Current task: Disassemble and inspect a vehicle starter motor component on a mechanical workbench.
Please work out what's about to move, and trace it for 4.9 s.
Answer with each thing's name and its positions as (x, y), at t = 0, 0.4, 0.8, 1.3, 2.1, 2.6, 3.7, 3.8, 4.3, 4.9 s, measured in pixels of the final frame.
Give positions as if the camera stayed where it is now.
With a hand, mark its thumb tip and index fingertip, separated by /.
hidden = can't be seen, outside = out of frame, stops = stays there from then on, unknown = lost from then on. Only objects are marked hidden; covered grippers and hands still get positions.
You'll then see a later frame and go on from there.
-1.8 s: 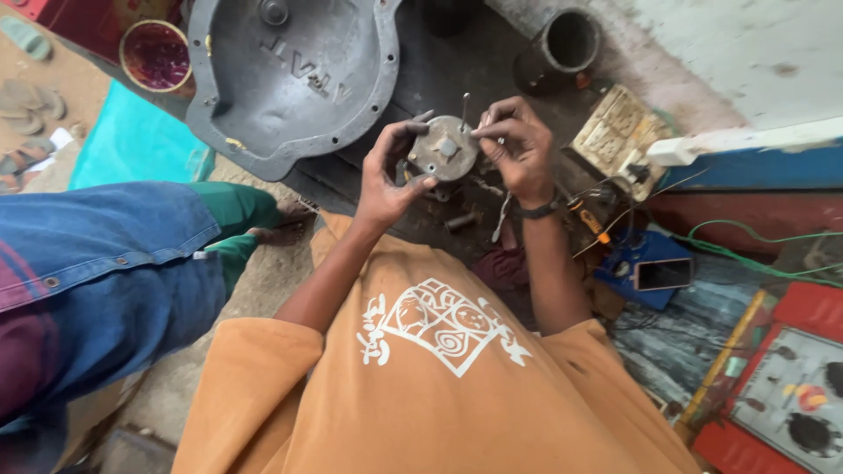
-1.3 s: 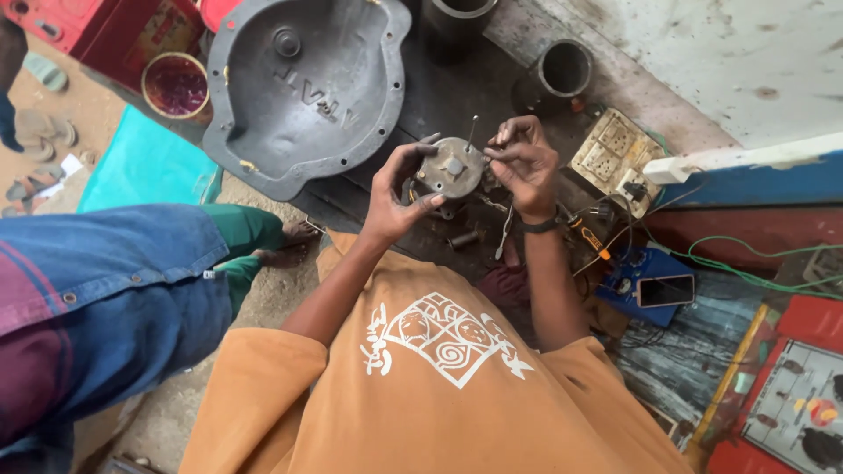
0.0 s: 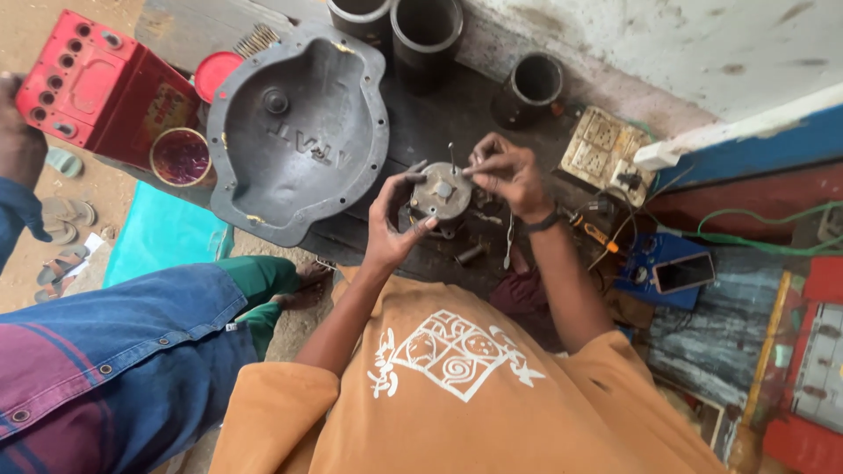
small metal screw: (462, 174) (463, 171) (470, 170) (460, 178) (475, 188) (480, 188) (481, 188) (481, 186) hidden hidden
left hand: (438, 220)/(421, 177) (442, 212)/(417, 183) (422, 198)/(413, 193) (425, 211)/(420, 198) (421, 221)/(425, 214) (427, 228)/(424, 214) (428, 224)/(427, 219) (431, 235)/(429, 222) (433, 217)/(426, 201) (433, 228)/(422, 210)
right hand: (474, 182)/(471, 174) (469, 181)/(472, 169) (471, 172)/(480, 167) (457, 186)/(475, 175) (477, 192)/(480, 186) (484, 195)/(482, 183) (488, 194)/(485, 185) (489, 191)/(484, 183) (489, 186)/(492, 174) (481, 187)/(484, 178)

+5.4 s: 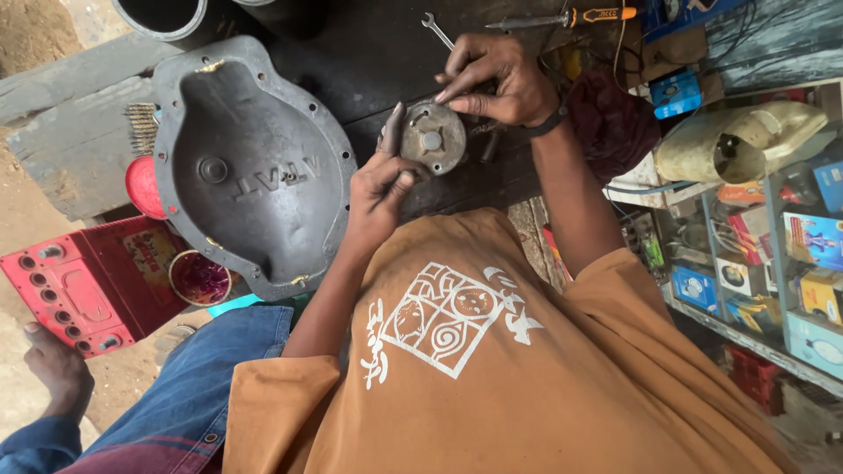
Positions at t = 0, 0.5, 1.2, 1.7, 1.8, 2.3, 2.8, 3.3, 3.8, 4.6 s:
left hand: (422, 178)/(421, 173) (427, 177)/(420, 168) (415, 177)/(411, 170) (425, 181)/(398, 171) (417, 179)/(396, 177) (404, 190)/(402, 178) (414, 181)/(405, 178) (424, 184)/(405, 178) (424, 184)/(411, 174) (430, 180)/(419, 175)
right hand: (451, 110)/(446, 99) (451, 109)/(456, 99) (447, 111)/(446, 98) (435, 120)/(442, 102) (436, 121)/(439, 108) (423, 110)/(454, 111) (439, 118)/(462, 111) (451, 93)/(456, 75) (464, 77)/(431, 92) (488, 83)/(456, 69)

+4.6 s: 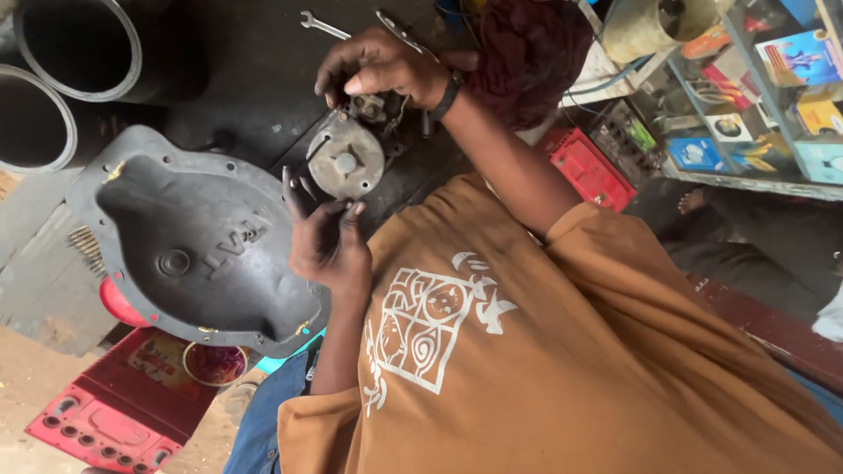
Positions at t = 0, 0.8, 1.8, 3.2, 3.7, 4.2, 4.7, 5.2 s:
left hand: (354, 204)/(341, 205) (352, 206)/(343, 205) (345, 202)/(344, 196) (370, 209)/(357, 206) (372, 212)/(359, 201) (365, 211)/(349, 206) (372, 225)/(362, 211) (365, 219)/(364, 206)
right hand: (358, 92)/(326, 92) (362, 94)/(329, 94) (357, 92)/(324, 90) (377, 91)/(348, 89) (376, 94)/(347, 91) (382, 92)/(353, 90) (386, 94)/(356, 89) (378, 99)/(348, 93)

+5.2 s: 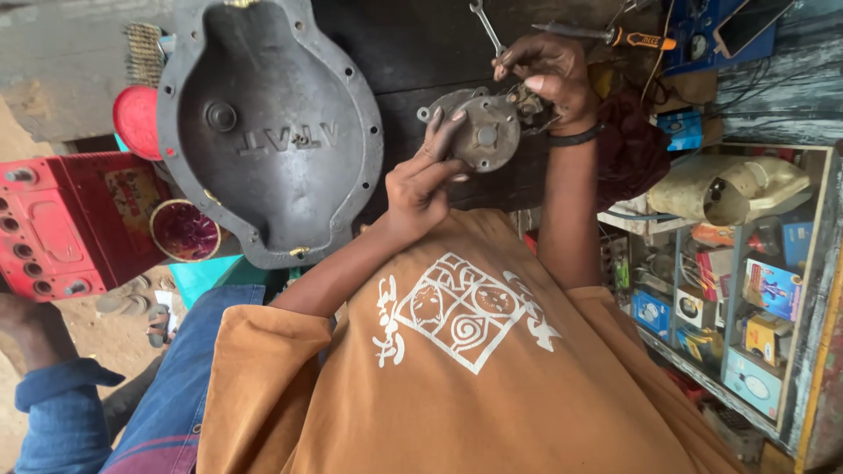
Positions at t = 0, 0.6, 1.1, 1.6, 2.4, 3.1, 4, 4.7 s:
grey metal starter motor: (483, 130) (478, 134) (476, 151) (474, 167) (474, 164) (470, 162) (474, 146) (474, 146)
left hand: (447, 176)/(459, 164) (470, 201)/(449, 132) (472, 198)/(459, 112) (495, 198)/(471, 108) (482, 206)/(474, 128) (481, 208)/(473, 125) (297, 155)/(283, 132) (296, 147)/(293, 137)
right hand: (537, 83)/(511, 60) (532, 91)/(505, 70) (529, 111)/(503, 90) (480, 163)/(473, 136) (506, 137)/(496, 149) (476, 160)/(488, 141) (481, 141)/(494, 130) (519, 140)/(536, 114)

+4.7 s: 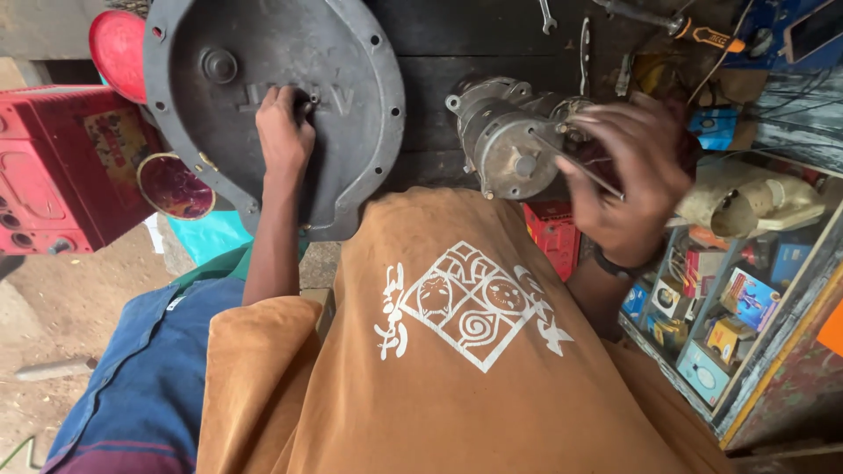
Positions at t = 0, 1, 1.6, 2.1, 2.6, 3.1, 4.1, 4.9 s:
small metal screw: hidden (522, 220) (519, 169) (512, 158) (496, 159) (500, 170) stops
left hand: (302, 106)/(301, 94) (500, 238)/(495, 163) (493, 175)/(508, 85) (496, 174)/(503, 83) (487, 177)/(498, 82) (489, 180)/(499, 84) (483, 181)/(503, 83) (491, 182)/(508, 87)
right hand: (561, 149)/(586, 123) (522, 228)/(525, 212) (528, 184)/(530, 172) (523, 180)/(529, 178) (522, 188)/(505, 158) (513, 184)/(513, 177) (523, 184)/(510, 163) (491, 193)/(536, 193)

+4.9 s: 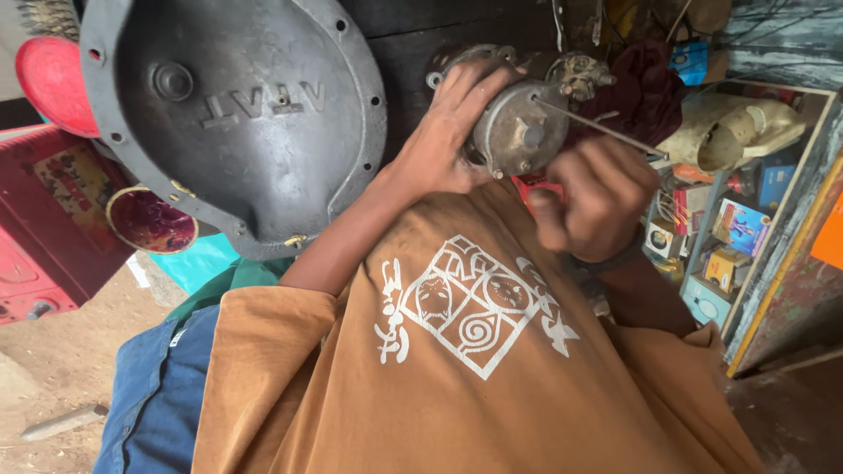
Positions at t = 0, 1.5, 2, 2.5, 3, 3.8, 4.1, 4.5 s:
right hand: (513, 189)/(560, 182) (532, 180)/(550, 160) (515, 170)/(538, 187) (523, 172)/(546, 170) (525, 145)/(541, 171) (515, 170)/(545, 143) (520, 162)/(526, 148) (514, 166)/(524, 155)

